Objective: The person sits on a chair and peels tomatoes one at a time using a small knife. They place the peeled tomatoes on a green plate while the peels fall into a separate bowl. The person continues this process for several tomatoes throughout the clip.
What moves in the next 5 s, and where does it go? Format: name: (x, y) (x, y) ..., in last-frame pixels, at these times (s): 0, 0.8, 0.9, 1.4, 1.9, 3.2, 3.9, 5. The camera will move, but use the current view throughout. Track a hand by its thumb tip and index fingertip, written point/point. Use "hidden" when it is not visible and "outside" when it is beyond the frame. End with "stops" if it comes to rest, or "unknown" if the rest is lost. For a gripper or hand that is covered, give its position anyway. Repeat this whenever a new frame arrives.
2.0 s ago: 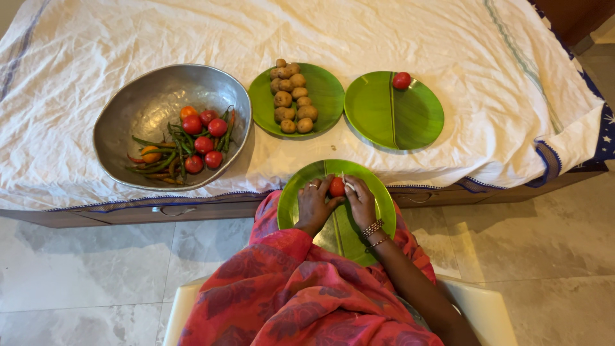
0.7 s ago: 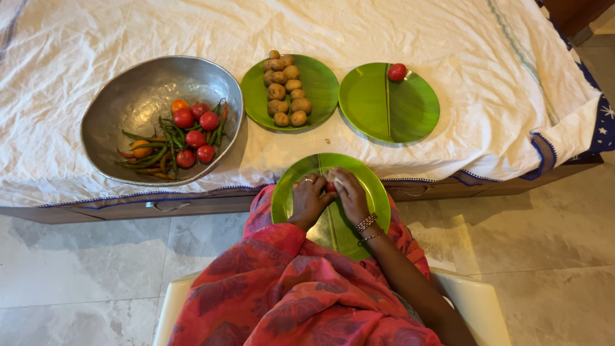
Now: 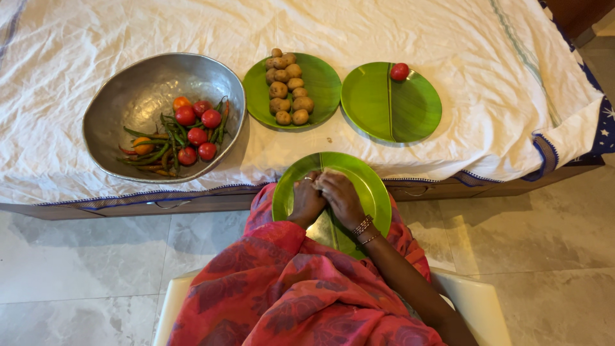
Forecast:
small crumpled white cloth: (316, 181) (318, 180) (331, 179) (319, 182) (340, 176) (330, 176) (320, 181) (346, 174)
left hand: (328, 192)/(326, 180) (331, 195)/(328, 184) (334, 197)/(329, 184) (329, 191)/(328, 173) (338, 199)/(331, 176) (333, 195)/(327, 177) (328, 191)/(323, 174) (339, 198)/(335, 171)
right hand: (325, 193)/(323, 181) (327, 193)/(324, 184) (335, 186)/(334, 175) (324, 196)/(323, 184) (342, 181)/(342, 171) (334, 185)/(331, 174) (326, 192)/(322, 181) (347, 179)/(346, 170)

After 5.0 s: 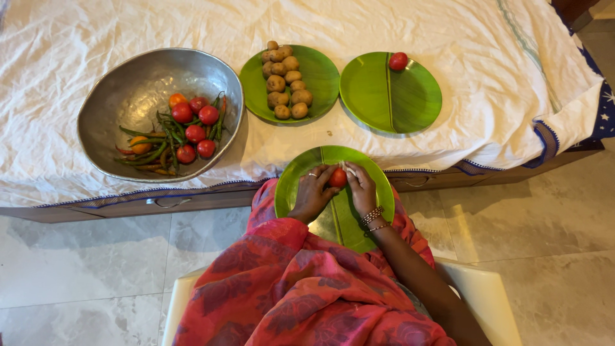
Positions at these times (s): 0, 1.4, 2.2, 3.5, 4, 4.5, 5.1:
small crumpled white cloth: (346, 168) (324, 173) (324, 174) (340, 169) (339, 170) (334, 170) (325, 170)
right hand: (347, 173)/(345, 164) (326, 191)/(321, 180) (331, 186)/(327, 176) (343, 175)/(340, 165) (341, 177)/(340, 166) (339, 178)/(337, 167) (328, 187)/(324, 175)

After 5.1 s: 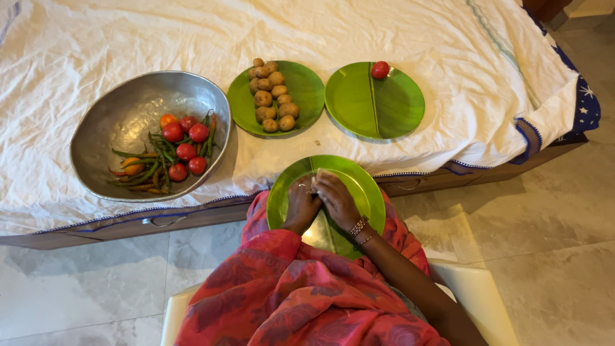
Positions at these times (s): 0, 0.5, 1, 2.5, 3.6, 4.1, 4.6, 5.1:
small crumpled white cloth: (317, 178) (322, 177) (333, 176) (325, 180) stops
right hand: (321, 194)/(315, 183) (326, 191)/(322, 181) (336, 182)/(334, 172) (328, 188)/(325, 176) (331, 185)/(331, 173) (330, 185)/(330, 172) (328, 186)/(326, 173) (328, 186)/(325, 174)

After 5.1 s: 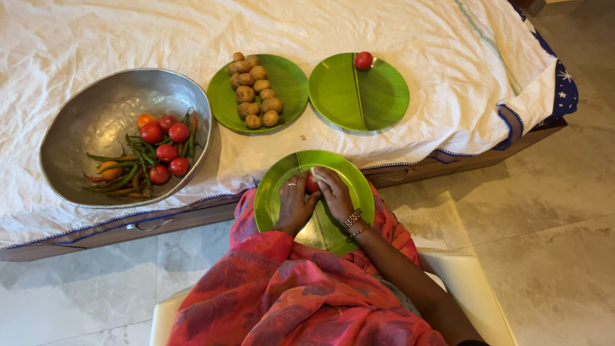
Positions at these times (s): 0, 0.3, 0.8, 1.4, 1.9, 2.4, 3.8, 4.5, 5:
small crumpled white cloth: (315, 174) (319, 174) (316, 179) (316, 179) (309, 184) (300, 189) (311, 184) stops
right hand: (318, 182)/(314, 171) (319, 182)/(317, 168) (318, 188)/(317, 169) (318, 188)/(316, 172) (315, 191)/(310, 178) (310, 196)/(303, 183) (313, 189)/(310, 173) (319, 193)/(307, 180) (324, 192)/(314, 175)

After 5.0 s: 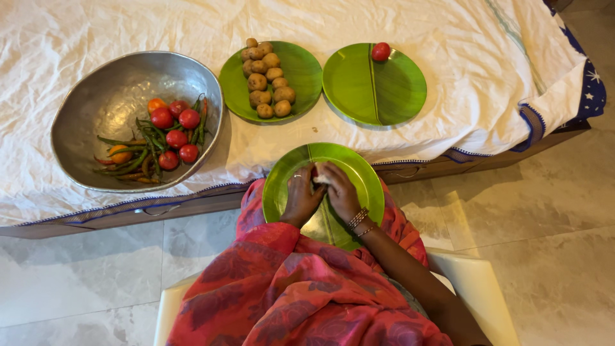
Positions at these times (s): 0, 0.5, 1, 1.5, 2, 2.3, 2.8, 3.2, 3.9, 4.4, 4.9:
small crumpled white cloth: (319, 178) (331, 176) (317, 180) (330, 175) (321, 180) (328, 175) (326, 177) (329, 178) (316, 182) (326, 181) (316, 173)
right hand: (331, 186)/(322, 167) (339, 181)/(330, 165) (322, 189)/(311, 179) (338, 181)/(329, 163) (331, 184)/(321, 166) (337, 184)/(328, 164) (334, 183)/(324, 165) (339, 184)/(330, 164) (321, 189)/(311, 179) (334, 185)/(325, 168) (332, 189)/(325, 165)

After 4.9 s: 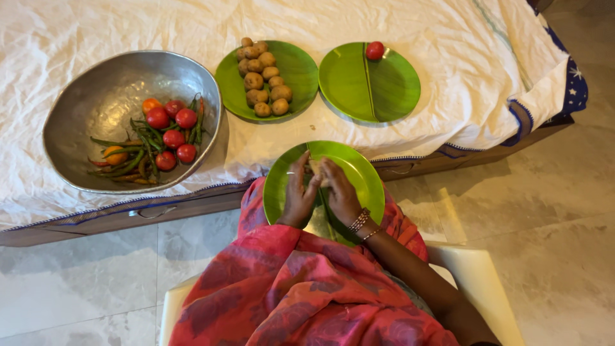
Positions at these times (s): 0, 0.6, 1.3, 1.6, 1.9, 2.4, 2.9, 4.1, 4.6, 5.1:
small crumpled white cloth: (315, 170) (295, 176) (299, 179) (296, 176) (297, 176) (299, 179) (282, 166) (310, 164) stops
left hand: (317, 178)/(308, 157) (288, 176)/(292, 167) (292, 180)/(301, 170) (290, 181)/(299, 171) (291, 180)/(300, 170) (292, 181)/(300, 172) (282, 170)/(274, 154) (76, 69)/(75, 63) (146, 104)/(133, 103) (150, 100)/(125, 94)
right hand: (331, 185)/(324, 161) (318, 188)/(306, 163) (350, 70)/(349, 50) (350, 55)/(353, 40) (347, 72)/(348, 51) (311, 165)/(300, 150) (300, 185)/(283, 168) (308, 180)/(310, 161) (314, 177)/(310, 159) (315, 176)/(310, 159)

